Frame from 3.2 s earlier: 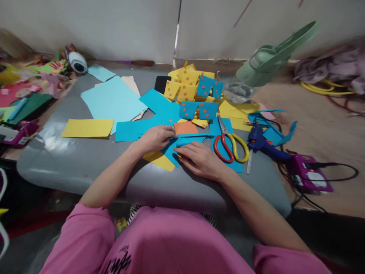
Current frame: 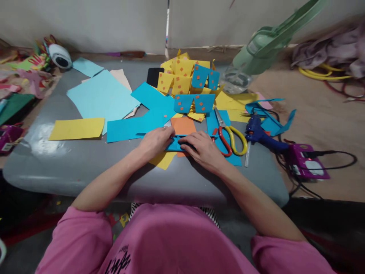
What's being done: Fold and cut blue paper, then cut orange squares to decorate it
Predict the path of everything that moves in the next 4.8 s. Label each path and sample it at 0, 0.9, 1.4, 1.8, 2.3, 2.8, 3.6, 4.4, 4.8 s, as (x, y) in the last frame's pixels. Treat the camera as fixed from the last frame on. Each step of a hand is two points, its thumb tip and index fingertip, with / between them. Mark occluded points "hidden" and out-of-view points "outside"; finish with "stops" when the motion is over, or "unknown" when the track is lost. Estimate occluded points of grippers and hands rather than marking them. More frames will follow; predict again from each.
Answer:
left hand: (170, 138)/(171, 138) (171, 142)/(169, 143) (166, 149)/(173, 144) (163, 147)/(173, 139) (168, 150)/(174, 147) (168, 148)/(173, 146) (170, 151)/(174, 147) (171, 155)/(176, 149) (175, 159)/(177, 148)
right hand: (182, 144)/(178, 144) (178, 149)/(175, 141) (180, 148)/(178, 146) (181, 146)/(178, 145) (184, 151)/(179, 149) (189, 150)/(180, 147) (189, 151)/(180, 148) (186, 153)/(179, 149) (185, 153)/(180, 148)

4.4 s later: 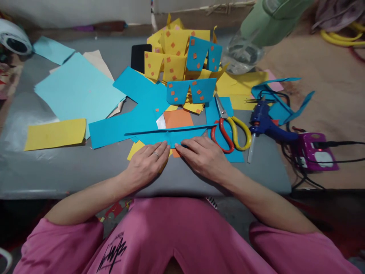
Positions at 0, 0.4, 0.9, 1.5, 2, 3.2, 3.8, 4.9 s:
left hand: (165, 156)/(171, 148) (170, 160)/(172, 147) (170, 160)/(172, 147) (172, 159)/(172, 145) (164, 153)/(168, 148) (168, 155)/(172, 145) (167, 161)/(167, 145) (165, 132)/(162, 127)
right hand: (183, 152)/(174, 147) (181, 152)/(176, 146) (181, 153)/(175, 146) (179, 155)/(174, 146) (178, 155)/(173, 146) (182, 159)/(184, 144) (164, 164)/(169, 143) (177, 138)/(175, 132)

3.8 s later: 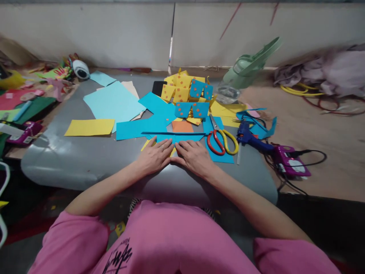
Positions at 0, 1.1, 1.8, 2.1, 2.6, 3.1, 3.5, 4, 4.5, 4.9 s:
folded blue paper: (175, 139) (177, 140) (168, 141) (172, 140) (172, 141) (170, 143) (172, 143) (174, 141) (167, 147) (165, 161)
left hand: (172, 157)/(173, 146) (172, 136)/(170, 133) (156, 138)/(150, 138) (165, 133)/(161, 134) (172, 134)/(168, 135) (174, 136)/(169, 137) (174, 139)/(172, 139) (171, 148)/(168, 145) (161, 154)/(161, 156) (151, 160)/(153, 159)
right hand: (170, 159)/(175, 145) (181, 141)/(180, 138) (180, 141)/(179, 137) (180, 134)/(180, 135) (176, 130)/(175, 131) (183, 142)/(177, 137) (175, 149)/(174, 150) (179, 145)/(176, 145) (174, 154)/(172, 150) (166, 158)/(164, 156)

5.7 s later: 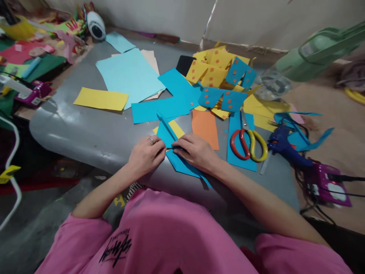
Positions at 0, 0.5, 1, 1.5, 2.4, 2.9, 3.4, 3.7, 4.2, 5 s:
left hand: (166, 146)/(163, 149) (163, 144)/(161, 147) (162, 142)/(161, 143) (162, 142)/(161, 143) (162, 142)/(161, 141) (162, 142)/(161, 141) (161, 141)/(159, 140) (161, 140)/(161, 138) (157, 140)/(158, 137) (162, 142)/(159, 146)

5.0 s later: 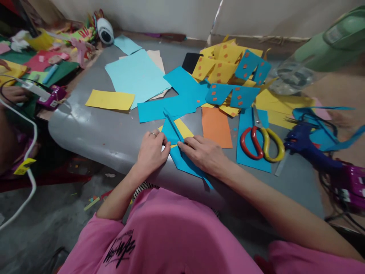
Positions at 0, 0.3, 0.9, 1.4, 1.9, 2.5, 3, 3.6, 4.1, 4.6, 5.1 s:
folded blue paper: (177, 149) (176, 149) (177, 149) (176, 149) (175, 150) (175, 150) (177, 148) (176, 148) (176, 144) (177, 145) (184, 153)
left hand: (168, 141)/(165, 145) (163, 144)/(170, 136) (168, 143)/(164, 145) (168, 139)/(164, 144) (165, 141)/(166, 138) (160, 150)/(171, 144) (165, 147)/(176, 143) (164, 149)/(174, 145) (155, 152)/(164, 148) (173, 153)/(180, 148) (177, 161)/(183, 156)
right hand: (183, 147)/(179, 143) (183, 147)/(178, 143) (184, 147)/(178, 143) (184, 147)/(178, 143) (183, 148)/(177, 143) (182, 148)/(177, 144) (183, 146)/(177, 144) (185, 147)/(177, 143) (187, 143)/(178, 141) (180, 160)/(184, 153) (188, 163)/(185, 162)

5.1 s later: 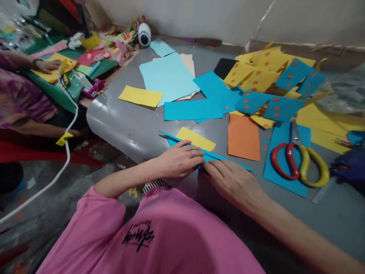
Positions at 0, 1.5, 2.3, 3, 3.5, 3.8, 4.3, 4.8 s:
folded blue paper: (204, 158) (215, 158) (220, 155) (221, 157) stops
left hand: (196, 164)/(202, 160) (204, 152)/(210, 146) (219, 153)/(217, 152) (221, 156)/(224, 153) (226, 155)/(220, 151) (225, 152)/(220, 151) stops
right hand: (208, 168)/(204, 167) (233, 171)/(223, 168) (234, 157)/(231, 158) (233, 158)/(230, 158) (234, 155)/(233, 158) (234, 154)/(234, 159) stops

